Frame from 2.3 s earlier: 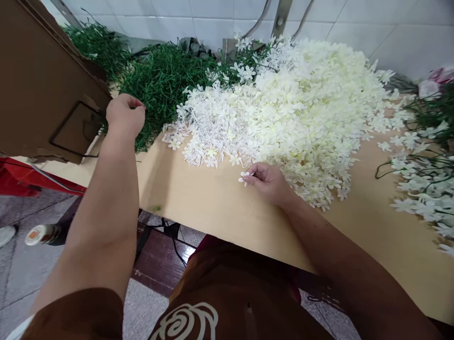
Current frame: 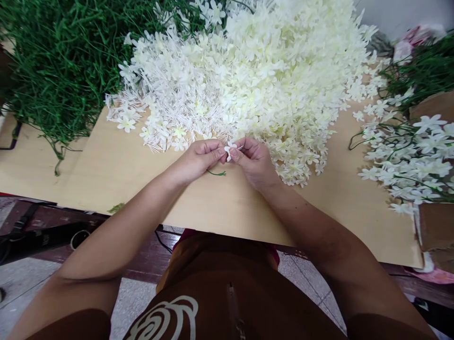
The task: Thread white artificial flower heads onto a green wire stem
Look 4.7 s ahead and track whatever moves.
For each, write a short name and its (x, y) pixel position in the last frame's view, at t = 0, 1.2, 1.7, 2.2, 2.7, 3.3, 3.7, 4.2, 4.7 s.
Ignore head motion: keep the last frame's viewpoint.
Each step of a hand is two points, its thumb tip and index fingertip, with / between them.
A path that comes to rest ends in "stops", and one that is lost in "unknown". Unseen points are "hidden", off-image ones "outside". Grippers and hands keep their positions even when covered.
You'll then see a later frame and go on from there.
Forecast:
green wire stem: (215, 172) (217, 173) (214, 178) (209, 179) (209, 180) (206, 178) (207, 178) (218, 176) (243, 193)
white flower head: (229, 151) (230, 152) (233, 154) (231, 153) (231, 156) (231, 157) (229, 157) (231, 153) (258, 171)
left hand: (237, 151)/(221, 162) (239, 148)/(222, 162) (235, 152)/(221, 164) (236, 149)/(221, 164) (237, 151)/(222, 166) (236, 153)/(220, 166) (235, 153)/(219, 166) (240, 149)/(224, 164) (247, 183)/(248, 181)
right hand: (227, 152)/(232, 152) (230, 152)/(234, 152) (231, 156)/(234, 154) (231, 155)/(235, 154) (225, 159)/(237, 156) (226, 160)/(235, 158) (224, 164)/(235, 158) (225, 156)/(235, 155) (255, 175)/(266, 173)

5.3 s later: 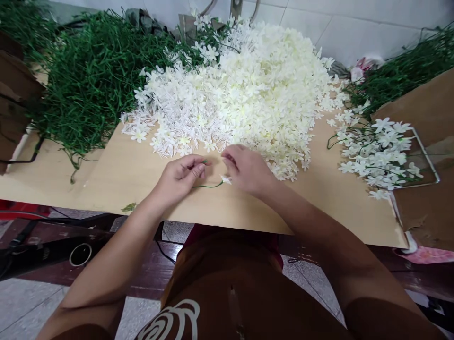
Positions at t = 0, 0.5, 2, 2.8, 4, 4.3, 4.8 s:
green wire stem: (202, 185) (195, 182) (197, 165) stops
white flower head: (226, 179) (210, 176) (221, 150) (216, 163) stops
white flower head: hidden hidden (205, 134) (204, 136) (209, 140) (209, 139) (220, 135)
left hand: (208, 166)/(207, 170) (199, 163)/(200, 170) (204, 139)/(205, 137) (204, 141)/(208, 136) (216, 134)/(206, 139) (217, 131)/(205, 141) (212, 152)/(206, 152)
right hand: (228, 159)/(224, 163) (206, 143)/(199, 144) (230, 155)/(229, 157) (218, 141)/(214, 143) (212, 137)/(211, 142) (209, 135)/(212, 134) (211, 131)/(221, 137)

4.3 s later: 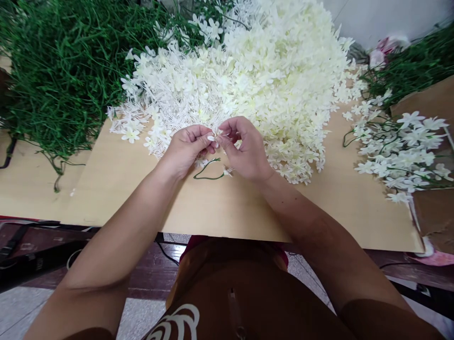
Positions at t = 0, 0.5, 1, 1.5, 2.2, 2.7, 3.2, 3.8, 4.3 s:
green wire stem: (204, 173) (204, 173) (208, 156) (210, 165) (209, 168) (211, 169) (212, 170) (212, 164) (210, 163)
white flower head: (228, 172) (228, 172) (228, 170) (228, 167) (224, 171) (224, 171) (226, 172) (227, 166) (226, 160)
white flower head: (214, 139) (228, 135) (213, 163) (229, 147) (227, 148) (223, 148) (223, 149) (226, 148) (226, 148)
left hand: (224, 131)/(209, 141) (217, 154)/(209, 153) (207, 149)/(207, 146) (218, 148)/(219, 146) (230, 146)/(217, 147) (223, 150)/(213, 150) (225, 149)/(213, 151) (231, 143)/(218, 154) (233, 142)/(217, 155)
right hand: (214, 135)/(216, 132) (217, 131)/(228, 137) (213, 169)/(219, 165) (228, 146)/(232, 149) (227, 148)/(232, 151) (217, 151)/(230, 153) (217, 150)/(226, 151) (224, 147)/(227, 149) (220, 148)/(228, 148)

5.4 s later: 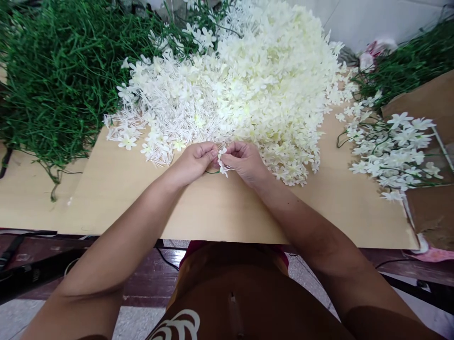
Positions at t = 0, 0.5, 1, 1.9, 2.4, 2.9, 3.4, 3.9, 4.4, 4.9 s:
green wire stem: (212, 171) (267, 124) hidden hidden hidden hidden hidden hidden hidden hidden
white flower head: hidden hidden hidden hidden (230, 131) (215, 135) (213, 136) (211, 136) (208, 137) (209, 139)
left hand: (233, 154)/(214, 162) (212, 135)/(213, 147) (196, 133)/(198, 140) (188, 129)/(191, 137) (192, 131)/(194, 140) (215, 135)/(215, 131) (218, 140)/(204, 141) (213, 134)/(205, 133) (209, 133)/(201, 137) (208, 136)/(203, 141)
right hand: (210, 159)/(226, 156) (257, 143)/(269, 137) (257, 158)/(252, 159) (245, 122)/(232, 126) (229, 135)/(225, 128) (210, 139)/(221, 141) (210, 135)/(222, 137) (215, 134)/(218, 134) (214, 141)/(215, 143) (217, 137)/(217, 142)

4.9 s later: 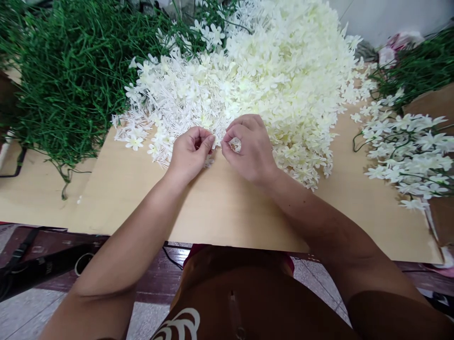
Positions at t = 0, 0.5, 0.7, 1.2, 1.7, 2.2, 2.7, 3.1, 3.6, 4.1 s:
left hand: (215, 137)/(210, 142) (211, 140)/(210, 143) (209, 140)/(210, 143) (217, 137)/(212, 143) (225, 137)/(213, 140) (223, 135)/(212, 142) (226, 138)/(213, 142) (194, 129)/(191, 133) (196, 144)/(193, 139) (143, 120)/(145, 116)
right hand: (225, 138)/(225, 144) (224, 143)/(224, 147) (223, 144)/(224, 148) (221, 145)/(221, 148) (212, 143)/(228, 142) (211, 147)/(223, 141) (218, 143)/(227, 139) (206, 152)/(220, 150) (216, 157)/(217, 157) (213, 158)/(215, 158)

